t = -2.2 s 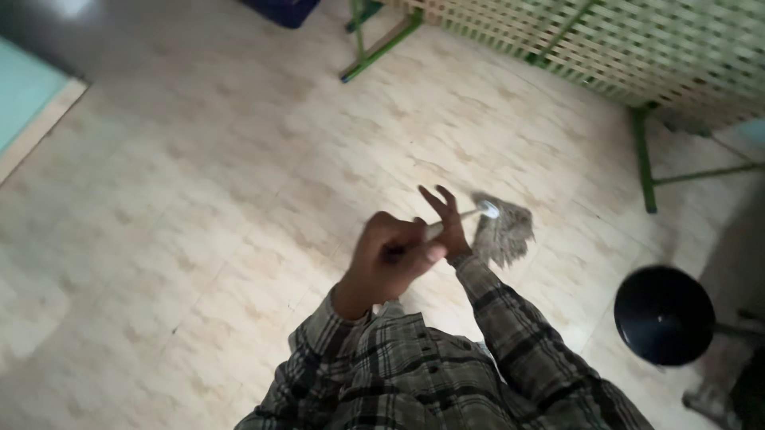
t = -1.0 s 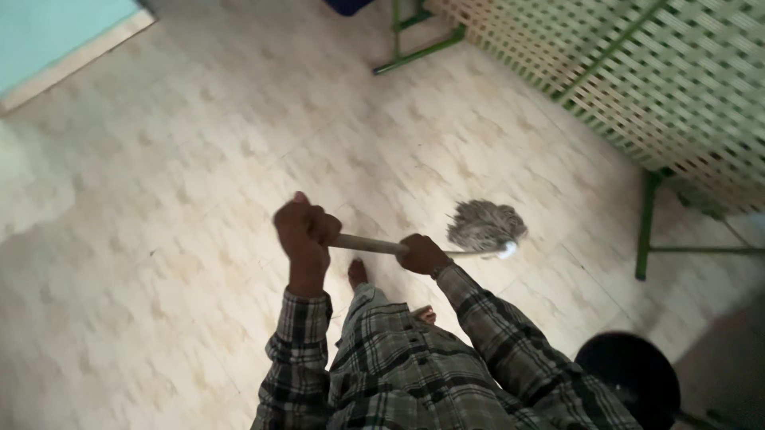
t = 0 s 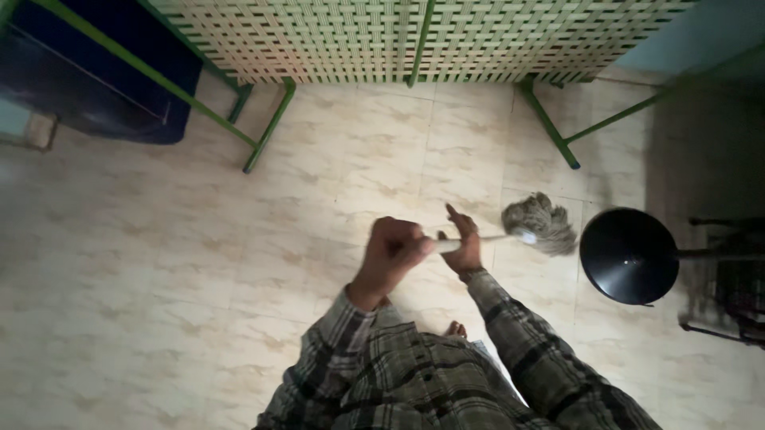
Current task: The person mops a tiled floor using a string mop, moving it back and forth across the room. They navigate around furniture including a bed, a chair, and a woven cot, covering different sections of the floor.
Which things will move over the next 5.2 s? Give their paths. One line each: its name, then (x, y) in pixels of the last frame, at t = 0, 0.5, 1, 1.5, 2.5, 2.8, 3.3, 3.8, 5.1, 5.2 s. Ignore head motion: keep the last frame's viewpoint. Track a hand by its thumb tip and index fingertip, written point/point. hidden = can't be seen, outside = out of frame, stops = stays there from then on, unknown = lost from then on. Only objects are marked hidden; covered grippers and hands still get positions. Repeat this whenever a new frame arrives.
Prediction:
string mop with long pale handle: (527, 236) (347, 152) (322, 135) (437, 84) (592, 139) (580, 181) (583, 291) (535, 232) (672, 377) (701, 415)
left hand: (433, 241)/(408, 261) (234, 277)/(265, 304) (318, 267)/(348, 276) (350, 225)/(377, 243) (457, 146)/(442, 174) (424, 161)/(409, 190) (445, 192)/(425, 214) (372, 172)/(358, 202) (494, 299)/(477, 332) (545, 306)/(525, 332)
right hand: (440, 235)/(447, 207) (319, 230)/(300, 194) (337, 231)/(334, 229) (395, 202)/(391, 190) (481, 197)/(488, 188) (463, 223)/(469, 210) (465, 273)/(473, 266) (428, 236)/(427, 211) (488, 341)/(490, 328) (519, 350)/(524, 335)

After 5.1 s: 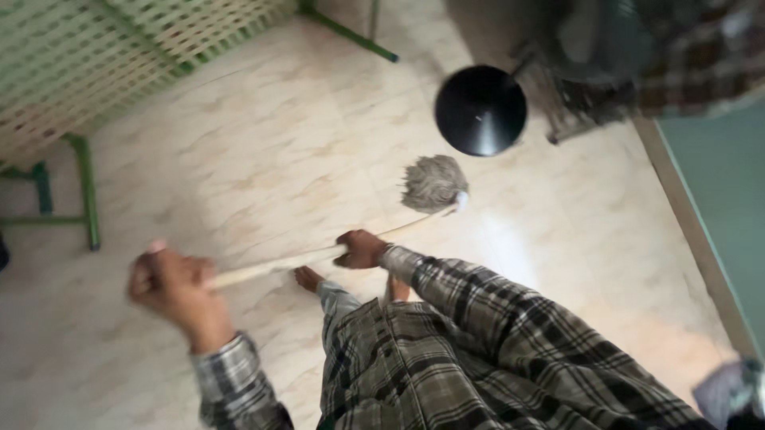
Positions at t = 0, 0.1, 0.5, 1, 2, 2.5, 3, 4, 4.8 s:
string mop with long pale handle: (459, 199) (506, 213) (641, 267) (611, 310) (356, 340) (475, 300) (637, 244) (719, 187) outside
left hand: (161, 245)/(175, 283) (260, 215)/(261, 249) (490, 277)/(464, 291) (511, 382)/(469, 384) outside outside (484, 381)/(476, 403) (599, 293)/(579, 301) outside/(752, 292)
right hand: (339, 264)/(343, 251) (379, 253)/(384, 237) (495, 284)/(507, 268) (464, 297)/(488, 279) (272, 419)/(285, 392) (373, 413)/(364, 393) (507, 320)/(506, 304) (567, 280)/(568, 270) (662, 243)/(672, 237)

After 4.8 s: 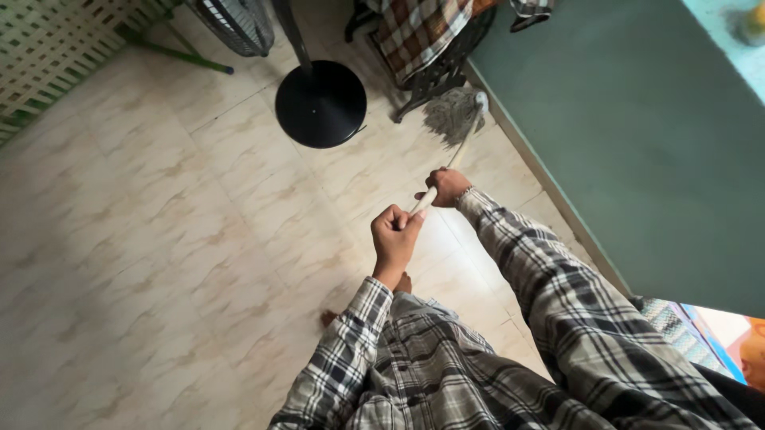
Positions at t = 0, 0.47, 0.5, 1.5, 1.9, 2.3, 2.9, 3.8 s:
string mop with long pale handle: (480, 102) (476, 216) (474, 227) (320, 403) (284, 419) (330, 375) (488, 283) (584, 354)
left hand: (421, 210)/(401, 228) (438, 279)/(403, 298) (433, 288)/(399, 307) outside outside outside outside outside
right hand: (419, 198)/(433, 190) (420, 248)/(432, 244) (418, 255)/(428, 249) (292, 416)/(291, 408) outside outside (425, 317)/(418, 300) (583, 336)/(549, 351)

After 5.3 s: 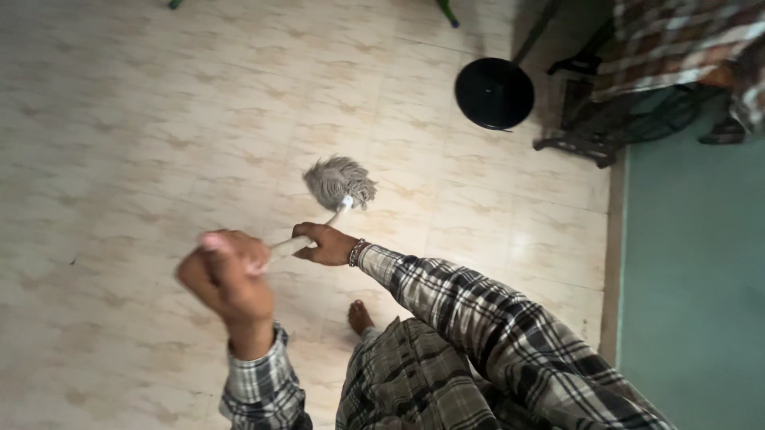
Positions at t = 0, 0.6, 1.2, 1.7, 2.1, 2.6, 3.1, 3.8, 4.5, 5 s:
string mop with long pale handle: (347, 202) (553, 243) (661, 230) (674, 264) (685, 247) (639, 256) (448, 222) (364, 259) (598, 303) (655, 336)
left hand: (210, 233)/(246, 268) (423, 241)/(424, 276) (564, 318)/(565, 330) (617, 420)/(580, 408) (639, 282)/(607, 298) (610, 297)/(568, 311) (449, 306)/(408, 334) (243, 395)/(260, 412) (452, 321)/(451, 346) (571, 355)/(548, 378)
right hand: (296, 254)/(294, 240) (447, 268)/(448, 257) (545, 287)/(550, 283) (558, 329)/(563, 334) (565, 266)/(570, 267) (529, 271)/(546, 239) (380, 252)/(378, 225) (309, 317)/(316, 310) (476, 322)/(475, 308) (533, 332)/(539, 339)

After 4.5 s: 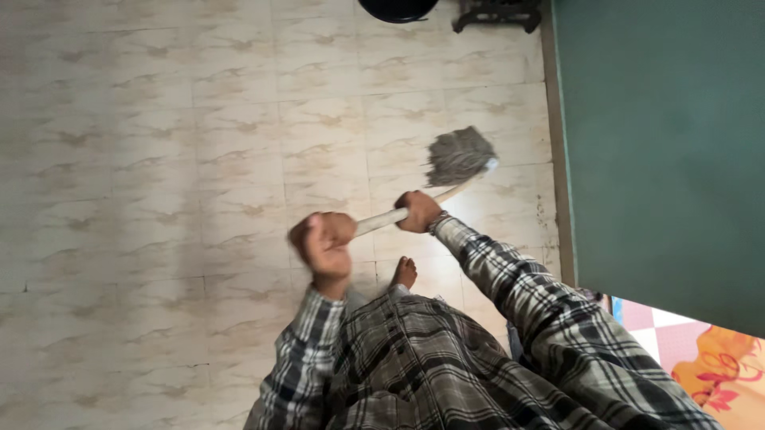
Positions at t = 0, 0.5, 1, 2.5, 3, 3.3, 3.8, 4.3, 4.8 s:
string mop with long pale handle: (489, 164) (550, 180) (388, 210) (481, 295) (529, 323) (504, 400) outside outside (434, 400)
left hand: (307, 220)/(325, 245) (444, 220)/(431, 249) (352, 363)/(314, 382) outside outside outside outside outside outside
right hand: (398, 221)/(397, 210) (457, 215)/(466, 220) (337, 255)/(356, 261) (408, 353)/(424, 351) (471, 330)/(482, 334) (451, 390)/(468, 391) outside outside outside

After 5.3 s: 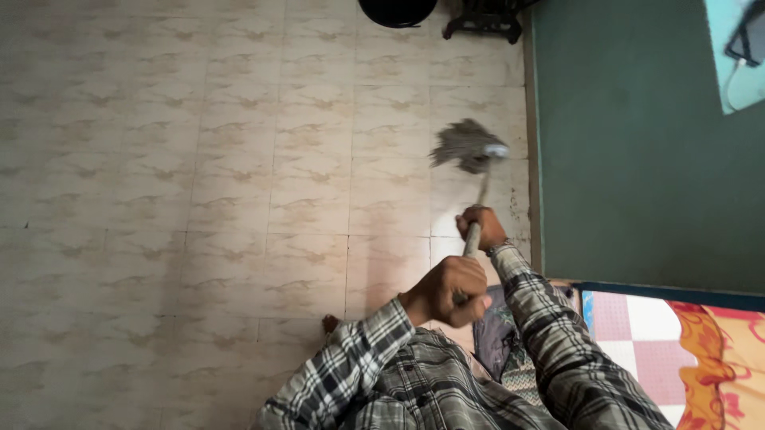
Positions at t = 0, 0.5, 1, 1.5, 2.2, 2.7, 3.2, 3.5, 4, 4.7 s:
string mop with long pale handle: (494, 152) (468, 141) (293, 94) (174, 41) outside (495, 44) outside outside outside outside
left hand: (478, 301)/(455, 303) (389, 198)/(373, 210) (241, 149)/(224, 166) (224, 118)/(202, 139) (122, 17)/(158, 48) (347, 39)/(350, 69) outside/(249, 2) outside outside outside/(64, 13)
right hand: (456, 220)/(466, 227) (419, 206)/(418, 194) (299, 147)/(296, 137) (243, 130)/(233, 125) (295, 110)/(297, 104) (418, 118)/(420, 114) (336, 67)/(332, 57) (229, 38)/(227, 31) (123, 71)/(131, 62) (199, 89)/(202, 85)

